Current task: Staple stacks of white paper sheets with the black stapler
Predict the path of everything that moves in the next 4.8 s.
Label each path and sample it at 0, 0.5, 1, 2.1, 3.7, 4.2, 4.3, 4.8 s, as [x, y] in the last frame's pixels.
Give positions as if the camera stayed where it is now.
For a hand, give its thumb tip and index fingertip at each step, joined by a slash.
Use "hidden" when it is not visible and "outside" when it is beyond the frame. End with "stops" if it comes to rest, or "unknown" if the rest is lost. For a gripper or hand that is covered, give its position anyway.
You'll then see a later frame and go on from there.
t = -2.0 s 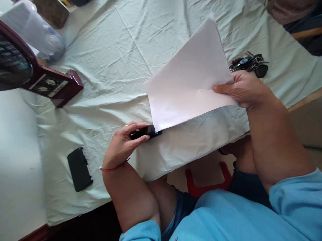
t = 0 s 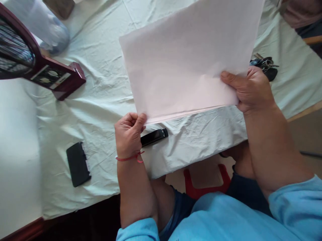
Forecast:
stack of white paper sheets: [191, 64] [189, 61] [187, 63] [186, 64] [177, 89] [182, 70] [173, 54] [182, 61]
left hand: [150, 111]/[139, 122] [144, 107]/[138, 126] [134, 104]/[131, 123] [135, 106]/[136, 116] [144, 116]/[135, 119] unknown
right hand: [211, 74]/[219, 69] [212, 74]/[221, 69] [211, 78]/[218, 72] [215, 80]/[217, 72] [202, 100]/[210, 87] [205, 89]/[212, 80] [209, 86]/[215, 75] [209, 81]/[215, 70]

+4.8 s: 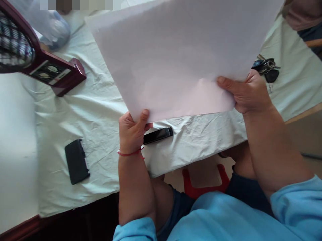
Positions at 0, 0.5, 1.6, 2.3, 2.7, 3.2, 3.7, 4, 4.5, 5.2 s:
stack of white paper sheets: [185, 59] [185, 59] [204, 84] [214, 83] [211, 84] [210, 84] [206, 67] [195, 59] [191, 61] [188, 62]
left hand: [150, 106]/[144, 118] [153, 112]/[144, 120] [156, 120]/[154, 118] [155, 117]/[154, 118] [154, 116]/[154, 118] [149, 119]/[152, 121] [150, 109]/[151, 116] [148, 104]/[144, 114] [144, 102]/[137, 119] [131, 101]/[134, 114]
right hand: [213, 80]/[218, 70] [214, 80]/[220, 69] [217, 92]/[222, 91] [228, 94]/[233, 93] [225, 94]/[230, 92] [223, 94]/[228, 91] [219, 84]/[227, 77] [214, 81]/[223, 71] [209, 79]/[217, 71] [209, 83]/[216, 73]

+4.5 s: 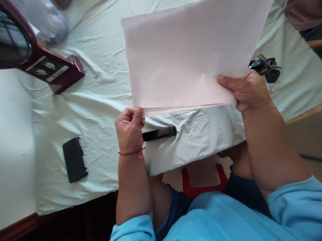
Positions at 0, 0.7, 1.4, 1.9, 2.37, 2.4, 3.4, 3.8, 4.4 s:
stack of white paper sheets: [191, 59] [188, 60] [185, 60] [187, 60] [180, 55] [179, 54] [180, 85] [175, 77] [177, 80]
left hand: [143, 100]/[136, 118] [129, 99]/[133, 113] [134, 103]/[132, 116] [130, 100]/[134, 117] [131, 101]/[130, 113] [131, 102]/[130, 113] [132, 108]/[124, 109] [143, 108]/[133, 106] [150, 113]/[138, 110]
right hand: [209, 78]/[217, 70] [209, 81]/[216, 72] [208, 83]/[215, 74] [210, 81]/[217, 71] [207, 83]/[214, 68] [207, 85]/[213, 69] [201, 95]/[212, 81] [201, 98]/[208, 82] [201, 99]/[209, 84]

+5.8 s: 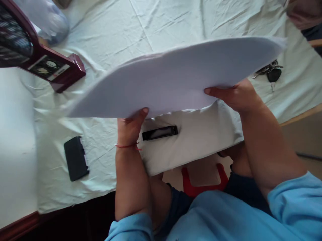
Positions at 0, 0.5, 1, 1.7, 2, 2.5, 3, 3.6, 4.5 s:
stack of white paper sheets: [176, 80] [181, 55] [199, 65] [201, 76] [204, 78] [203, 77] [203, 65] [189, 71] [188, 66]
black stapler: [160, 133] [160, 133] [160, 133] [152, 130] [151, 129] [152, 127] [155, 136] stops
left hand: [148, 107]/[140, 101] [143, 100]/[146, 112] [143, 106]/[142, 113] [159, 133]/[157, 126] [158, 131]/[155, 125] [157, 126]/[155, 127] [158, 123]/[153, 129] [141, 108]/[138, 124] [132, 106]/[138, 116]
right hand: [203, 91]/[208, 78] [205, 83]/[212, 74] [212, 84]/[220, 75] [215, 89]/[220, 81] [217, 89]/[222, 84] [217, 90]/[221, 85] [214, 84]/[222, 72] [214, 76]/[215, 71] [217, 75]/[216, 68]

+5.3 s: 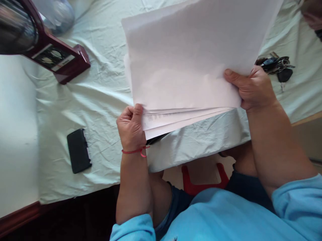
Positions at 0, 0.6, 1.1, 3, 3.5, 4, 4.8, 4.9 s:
stack of white paper sheets: [195, 60] [195, 60] [187, 49] [182, 64] [182, 63] [187, 58] [188, 52] [180, 46]
left hand: [142, 100]/[138, 118] [135, 97]/[141, 110] [136, 100]/[132, 104] [142, 103]/[143, 101] [130, 96]/[141, 102] [141, 96]/[151, 114] [146, 104]/[148, 104] [144, 102]/[143, 100]
right hand: [224, 74]/[223, 69] [225, 73]/[222, 69] [225, 76]/[223, 66] [209, 87]/[219, 79] [216, 81]/[221, 73] [219, 77]/[224, 70] [220, 76]/[224, 68] [216, 80]/[223, 67]

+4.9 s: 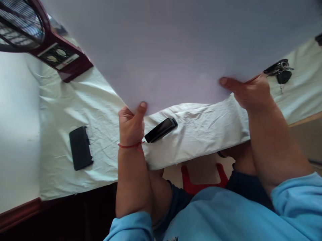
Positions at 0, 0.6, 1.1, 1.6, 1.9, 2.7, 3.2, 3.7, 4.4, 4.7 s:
stack of white paper sheets: [184, 47] [191, 72] [188, 56] [195, 69] [203, 73] [209, 78] [211, 79] [210, 63] [205, 51] [204, 52]
left hand: [147, 100]/[146, 99] [151, 104]/[146, 105] [140, 93]/[147, 97] [160, 106]/[156, 110] [165, 117]/[159, 110] [162, 110]/[158, 122] [168, 115]/[157, 125] [158, 103]/[155, 112] [158, 99]/[150, 111] [153, 100]/[148, 115]
right hand: [217, 81]/[224, 68] [211, 92]/[218, 80] [215, 81]/[223, 75] [214, 81]/[222, 78] [215, 84]/[222, 83] [223, 85]/[229, 86] [225, 86]/[231, 85] [224, 76]/[232, 73] [223, 72]/[232, 67] [227, 73]/[231, 67]

